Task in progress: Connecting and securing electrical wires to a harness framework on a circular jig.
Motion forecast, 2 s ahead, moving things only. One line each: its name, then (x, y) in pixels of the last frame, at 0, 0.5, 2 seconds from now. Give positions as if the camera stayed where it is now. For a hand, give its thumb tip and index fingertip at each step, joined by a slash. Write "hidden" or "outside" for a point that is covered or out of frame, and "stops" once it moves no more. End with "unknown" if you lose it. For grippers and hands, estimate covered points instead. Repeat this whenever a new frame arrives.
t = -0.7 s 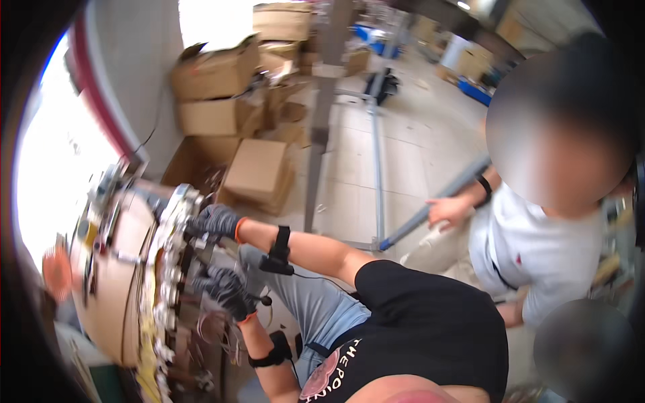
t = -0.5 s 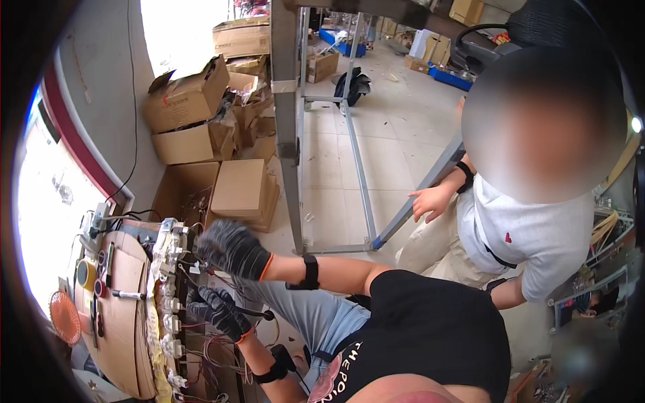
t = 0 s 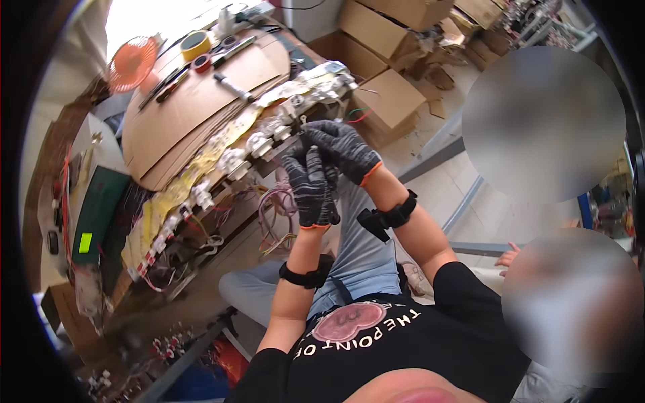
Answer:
black wire harness: (305, 141) (321, 135) (334, 193)
left hand: (313, 149)/(311, 146) (319, 151)/(316, 140) (319, 174)/(315, 162)
right hand: (310, 135)/(303, 132) (304, 127)/(299, 127) (294, 110)/(296, 101)

